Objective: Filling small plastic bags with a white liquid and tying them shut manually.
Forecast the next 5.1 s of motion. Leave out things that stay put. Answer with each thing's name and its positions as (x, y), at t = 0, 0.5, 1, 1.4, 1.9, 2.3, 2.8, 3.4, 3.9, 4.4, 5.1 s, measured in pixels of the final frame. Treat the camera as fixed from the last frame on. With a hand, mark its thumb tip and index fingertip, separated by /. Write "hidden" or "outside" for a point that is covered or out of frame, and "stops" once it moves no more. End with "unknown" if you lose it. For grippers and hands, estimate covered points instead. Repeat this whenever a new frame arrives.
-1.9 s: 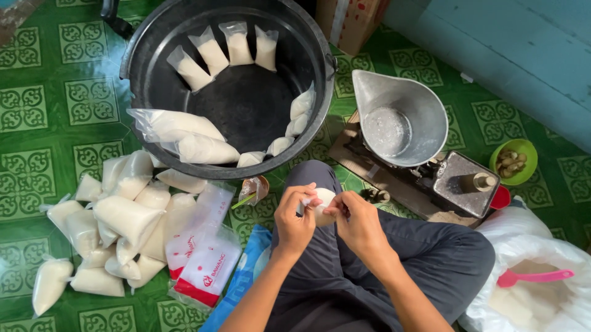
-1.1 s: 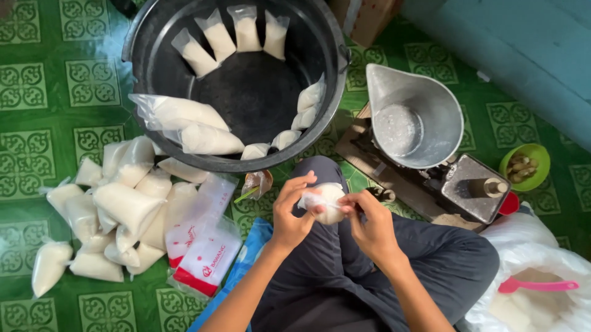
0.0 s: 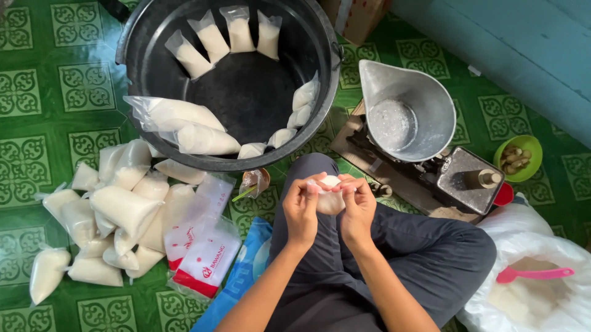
left hand: (313, 183)/(322, 194) (306, 179)/(309, 191) (317, 187)/(322, 196) (327, 197)/(327, 192) (327, 191)/(325, 186) (335, 193)/(323, 186) (328, 193)/(315, 177) (328, 191)/(312, 182) (330, 195)/(331, 182) (331, 195)/(330, 195) (325, 180)/(317, 185)
right hand: (348, 184)/(341, 192) (356, 181)/(351, 192) (333, 188)/(338, 191) (330, 185)/(341, 189) (330, 191)/(333, 187) (332, 188)/(333, 186) (338, 187)/(329, 190) (333, 193)/(335, 196) (331, 196)/(335, 201) (329, 197)/(336, 204) (333, 203)/(337, 208)

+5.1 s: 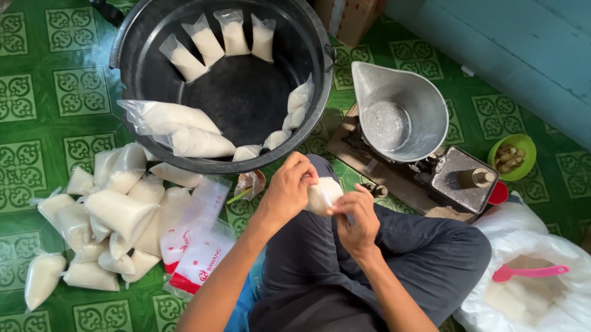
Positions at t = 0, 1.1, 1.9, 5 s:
small white-filled plastic bag: (324, 196) (327, 195) (335, 215) (98, 252)
left hand: (320, 179)/(312, 184) (328, 183)/(319, 195) (332, 216)/(332, 199) (99, 263)/(92, 275)
right hand: (328, 201)/(332, 207) (324, 205)/(332, 219) (315, 232)/(335, 190) (376, 212)/(378, 192)

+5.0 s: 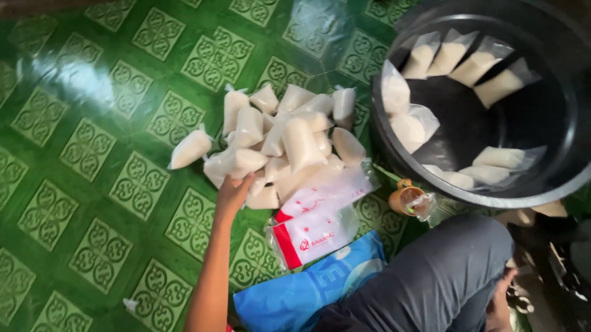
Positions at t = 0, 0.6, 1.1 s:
left hand: (255, 175)/(232, 176) (380, 222)/(377, 204) (369, 219)/(375, 192)
right hand: outside/(526, 320) (509, 267)/(469, 266) (492, 270)/(472, 260)

